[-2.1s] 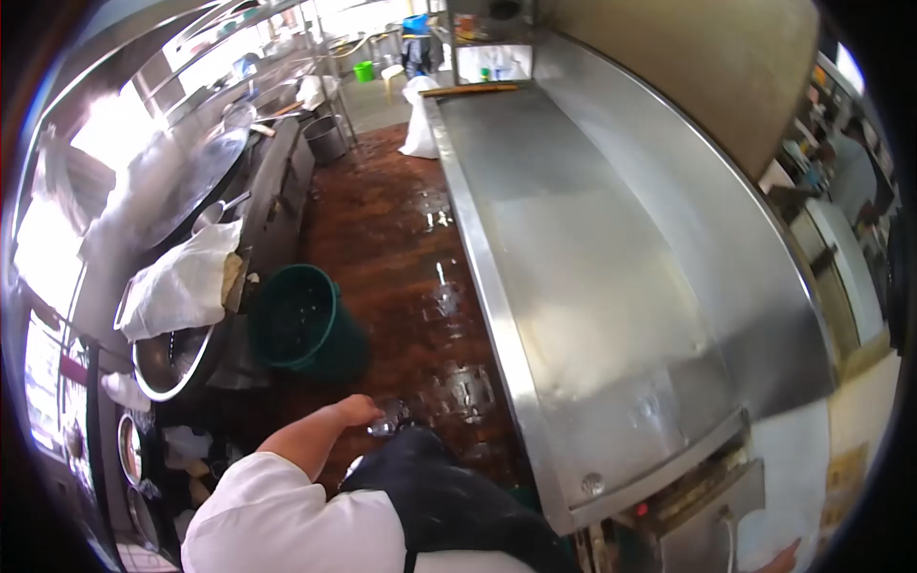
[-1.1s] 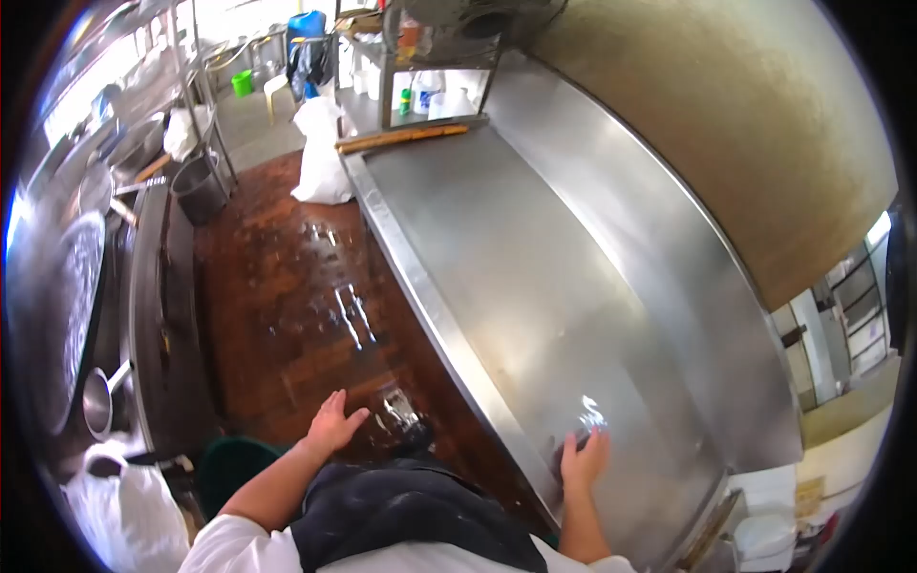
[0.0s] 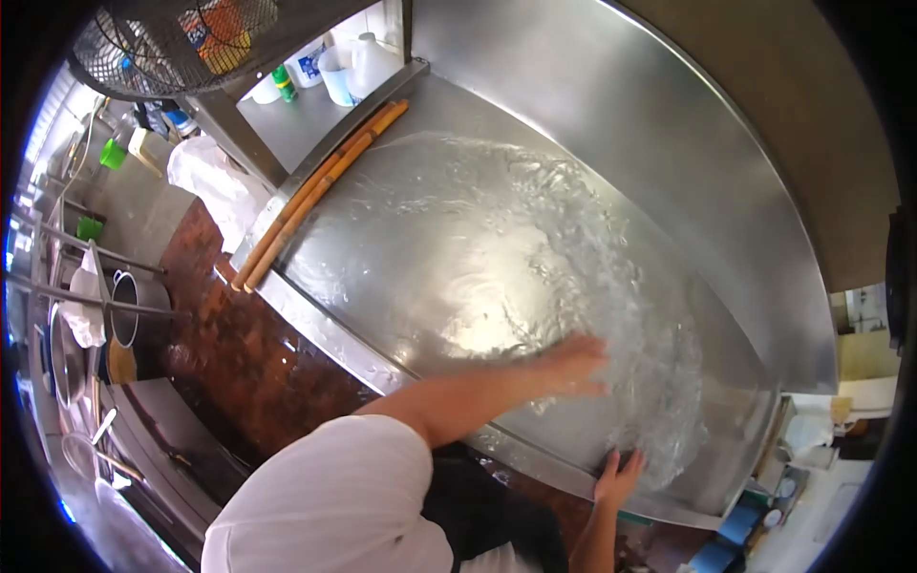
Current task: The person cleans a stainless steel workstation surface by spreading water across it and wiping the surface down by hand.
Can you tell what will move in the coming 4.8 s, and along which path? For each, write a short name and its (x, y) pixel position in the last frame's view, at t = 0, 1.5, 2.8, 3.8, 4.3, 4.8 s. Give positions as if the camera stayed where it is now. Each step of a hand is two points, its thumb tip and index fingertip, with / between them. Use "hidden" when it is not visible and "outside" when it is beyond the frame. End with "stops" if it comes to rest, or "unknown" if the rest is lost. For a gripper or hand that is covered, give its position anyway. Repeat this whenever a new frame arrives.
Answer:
left hand: (597, 392)/(607, 353) (526, 164)/(503, 131) (454, 280)/(442, 239) (651, 318)/(653, 296) (529, 223)/(504, 197) (664, 359)/(670, 330)
right hand: (616, 455)/(636, 449) (607, 467)/(628, 459) (690, 306)/(705, 312) (674, 393)/(691, 394) (684, 377)/(695, 367) (698, 438)/(704, 448)

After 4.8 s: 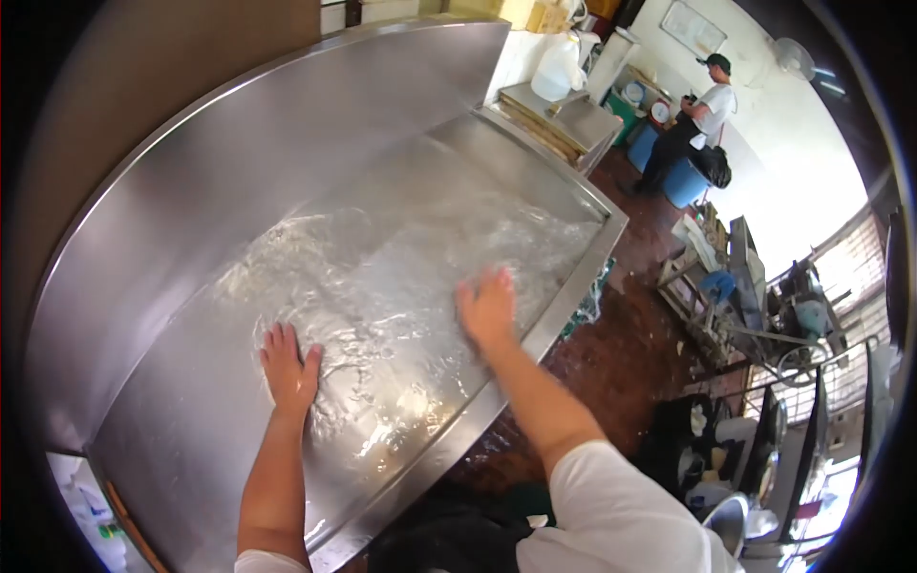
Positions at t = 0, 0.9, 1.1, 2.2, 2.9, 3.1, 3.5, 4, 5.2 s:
left hand: (316, 350)/(288, 328) (332, 424)/(282, 409) (327, 460)/(279, 446) (313, 432)/(273, 436) (395, 393)/(353, 386) (368, 398)/(319, 392) (364, 397)/(315, 388) (397, 356)/(352, 346) (577, 316)/(551, 283)
right hand: (461, 287)/(488, 270) (383, 233)/(398, 199) (398, 188)/(420, 164) (600, 252)/(612, 236) (580, 235)/(593, 216) (502, 180)/(514, 156) (532, 193)/(547, 174) (606, 265)/(619, 243) (608, 251)/(613, 240)

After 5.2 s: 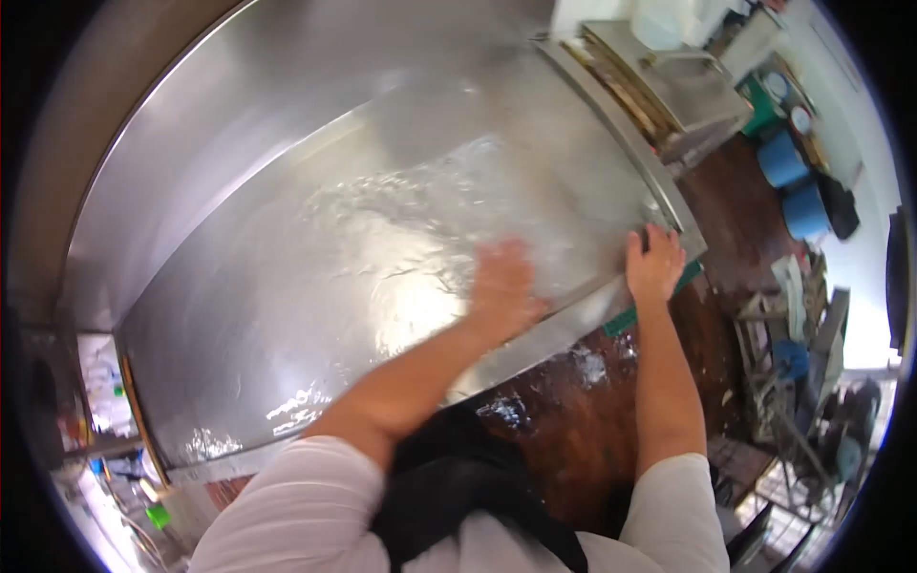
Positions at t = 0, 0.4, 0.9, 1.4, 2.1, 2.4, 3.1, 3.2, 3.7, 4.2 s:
left hand: (544, 300)/(528, 249) (432, 356)/(417, 305) (170, 409)/(159, 420) (263, 298)/(260, 280) (205, 308)/(190, 304) (322, 324)/(327, 294) (223, 287)/(208, 277) (274, 264)/(260, 247) (162, 332)/(151, 337) (206, 237)/(191, 232)
right hand: (634, 239)/(651, 229) (648, 217)/(664, 214) (356, 269)/(372, 237) (302, 306)/(315, 270) (319, 361)/(327, 336) (314, 362)/(323, 337) (321, 367)/(323, 341) (322, 368)/(324, 342) (323, 367)/(327, 340) (315, 366)/(323, 335)

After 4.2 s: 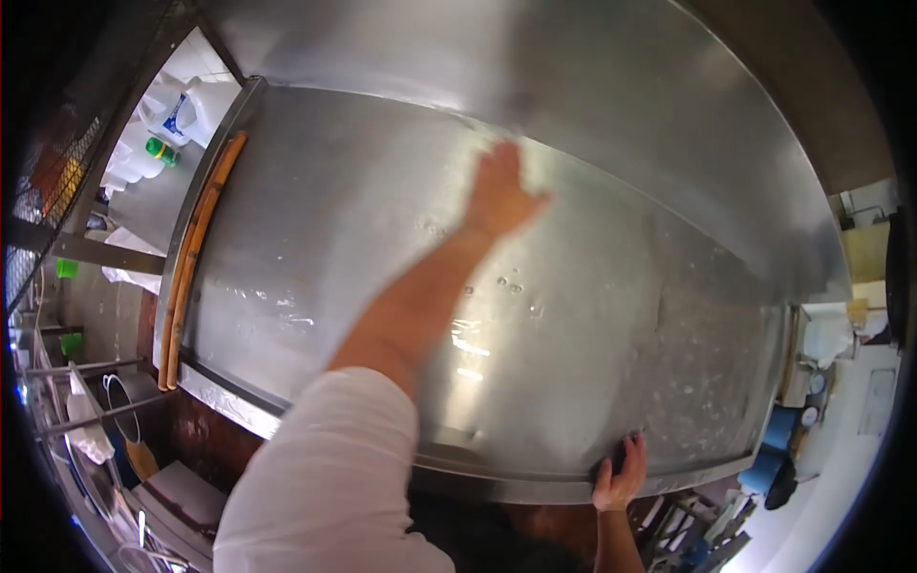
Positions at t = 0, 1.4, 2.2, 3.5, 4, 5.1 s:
left hand: (550, 193)/(512, 146) (280, 271)/(252, 246) (494, 306)/(463, 261) (705, 372)/(709, 341) (650, 318)/(640, 291) (652, 336)/(642, 302)
right hand: (607, 462)/(630, 441) (625, 293)/(654, 278) (602, 223)/(626, 200) (689, 504)/(694, 499) (646, 522)/(646, 519) (733, 445)/(742, 436)

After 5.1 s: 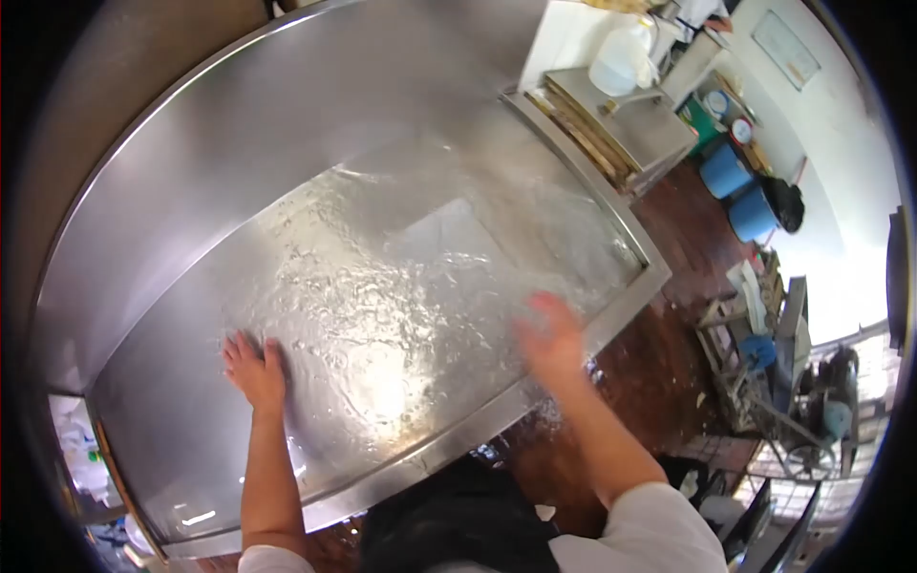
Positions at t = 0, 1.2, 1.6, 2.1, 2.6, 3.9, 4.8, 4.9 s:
left hand: (269, 345)/(237, 335) (276, 344)/(242, 329) (361, 293)/(338, 276) (314, 347)/(292, 330) (372, 321)/(353, 303) (536, 296)/(515, 264) (460, 297)/(433, 265) (516, 317)/(497, 282)
right hand: (519, 326)/(530, 301) (522, 170)/(551, 157) (605, 284)/(625, 262) (611, 287)/(624, 269) stops

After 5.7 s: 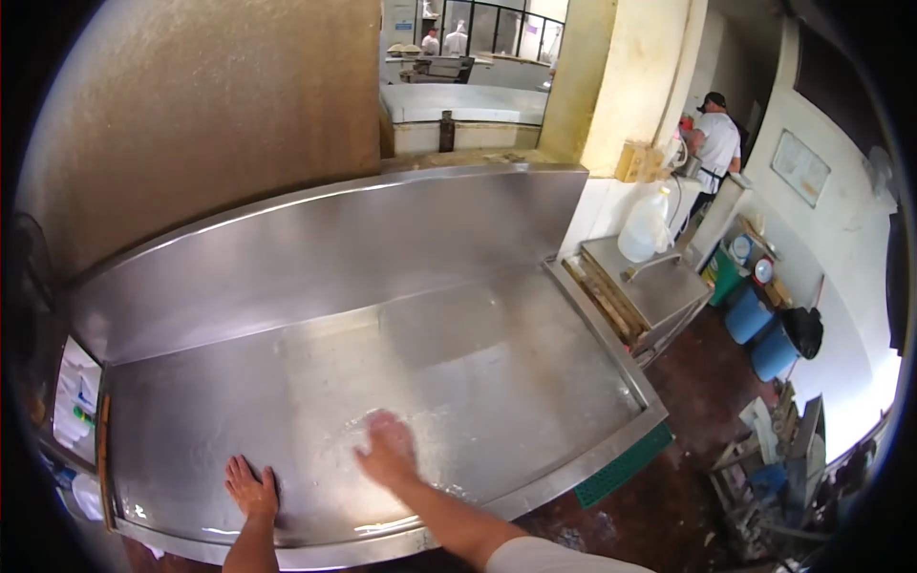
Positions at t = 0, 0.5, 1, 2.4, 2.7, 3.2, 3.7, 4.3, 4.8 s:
left hand: (266, 474)/(236, 459) (358, 431)/(331, 408) (410, 483)/(396, 464) (525, 466)/(508, 441) (364, 559)/(337, 522) (150, 527)/(131, 525) (192, 443)/(174, 430) (142, 471)/(123, 457) (255, 391)/(240, 366)
right hand: (355, 448)/(374, 418) (545, 460)/(564, 440) (520, 437)/(542, 424) (562, 457)/(582, 440) (517, 450)/(538, 430) (208, 555)/(194, 527) (331, 454)/(353, 432) (205, 514)/(200, 484) (290, 431)/(305, 406)

